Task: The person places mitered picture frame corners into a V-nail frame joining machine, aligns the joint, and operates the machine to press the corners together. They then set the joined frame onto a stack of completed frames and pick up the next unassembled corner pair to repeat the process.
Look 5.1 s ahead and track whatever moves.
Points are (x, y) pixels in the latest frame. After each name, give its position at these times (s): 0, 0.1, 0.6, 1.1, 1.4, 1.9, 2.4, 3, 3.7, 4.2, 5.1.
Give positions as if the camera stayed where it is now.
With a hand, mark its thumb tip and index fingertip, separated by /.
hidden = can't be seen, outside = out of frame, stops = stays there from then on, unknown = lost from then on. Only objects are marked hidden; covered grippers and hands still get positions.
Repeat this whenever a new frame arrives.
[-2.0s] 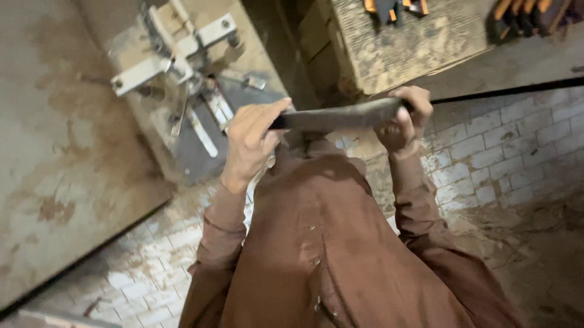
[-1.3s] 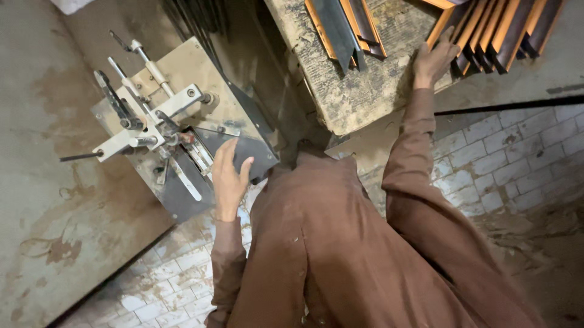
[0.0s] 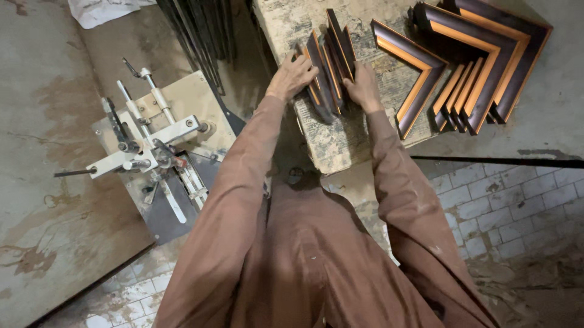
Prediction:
brown and orange mitered molding: (310, 84) (311, 82) (283, 158) (199, 194) (178, 212) (164, 187) (163, 186) (171, 199) (174, 195) stops
brown and orange mitered molding: (341, 44) (341, 46) (354, 156) (266, 178) (212, 199) (193, 182) (185, 184) (193, 194) (193, 189) stops
left hand: (311, 69)/(316, 67) (303, 72)/(309, 69) (283, 159)/(282, 155) (203, 208)/(197, 197) (184, 229)/(169, 218) (178, 204)/(167, 191) (182, 185)/(159, 174) (191, 197)/(168, 189) (192, 196)/(170, 187) stops
right hand: (342, 77)/(354, 58) (355, 76)/(361, 61) (386, 175)/(378, 154) (292, 195)/(300, 177) (251, 197)/(249, 178) (231, 176)/(229, 160) (207, 170)/(208, 150) (217, 181)/(219, 164) (215, 181)/(222, 164) (216, 181)/(223, 164) (214, 183)/(219, 167)

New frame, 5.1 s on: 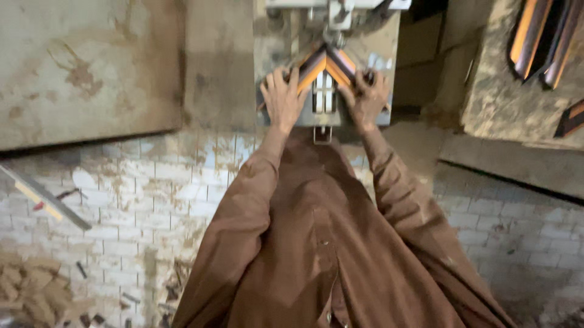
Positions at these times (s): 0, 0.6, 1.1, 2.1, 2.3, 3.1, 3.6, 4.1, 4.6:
brown and orange mitered molding: (301, 73) (302, 71) (296, 63) (292, 71) (292, 69) (292, 75) (464, 71) outside outside
brown and orange mitered molding: (350, 73) (352, 67) (351, 58) (353, 59) (353, 60) (350, 68) (490, 109) outside outside
brown and orange mitered molding: (528, 36) (528, 36) (528, 36) (528, 36) (528, 36) (528, 36) (528, 36) (528, 36) (546, 13)
black-backed mitered molding: (545, 40) (545, 40) (545, 40) (545, 40) (545, 40) (545, 40) (545, 40) (545, 40) (563, 19)
left hand: (307, 91)/(295, 68) (308, 81)/(295, 57) (294, 83)/(270, 60) (283, 92)/(266, 83) (282, 94)/(265, 84) (282, 103)/(265, 93) (284, 131)/(277, 116) (293, 103)/(289, 90) (512, 30)/(545, 16)
right hand: (338, 86)/(356, 71) (338, 77)/(357, 59) (337, 64)/(359, 45) (339, 70)/(357, 52) (339, 69)/(357, 51) (340, 75)/(361, 52) (473, 125)/(500, 118) outside (526, 52)/(548, 44)

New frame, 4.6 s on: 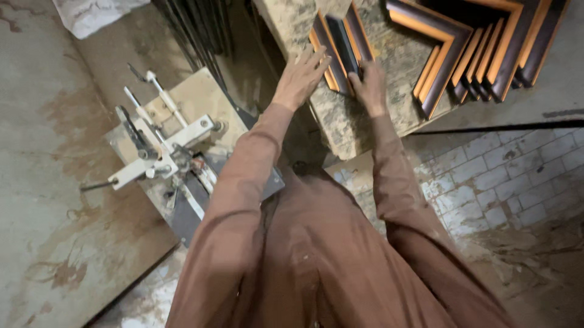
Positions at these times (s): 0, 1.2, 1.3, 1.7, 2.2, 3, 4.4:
brown and orange mitered molding: (326, 53) (303, 123) (290, 122) (208, 191) (190, 179) (189, 183) (200, 187)
black-backed mitered molding: (343, 47) (381, 142) (383, 139) (261, 174) (238, 172) (221, 166) (226, 172)
left hand: (317, 73)/(329, 53) (287, 124)/(295, 130) (274, 138)/(283, 134) (216, 217)/(207, 204) (200, 200)/(189, 186) (203, 186)/(179, 178) (215, 193)/(194, 187)
right hand: (348, 72)/(360, 56) (398, 155)/(396, 150) (397, 156)/(397, 150) (296, 181)/(293, 172) (267, 181)/(261, 168) (227, 163)/(223, 145) (238, 175)/(238, 159)

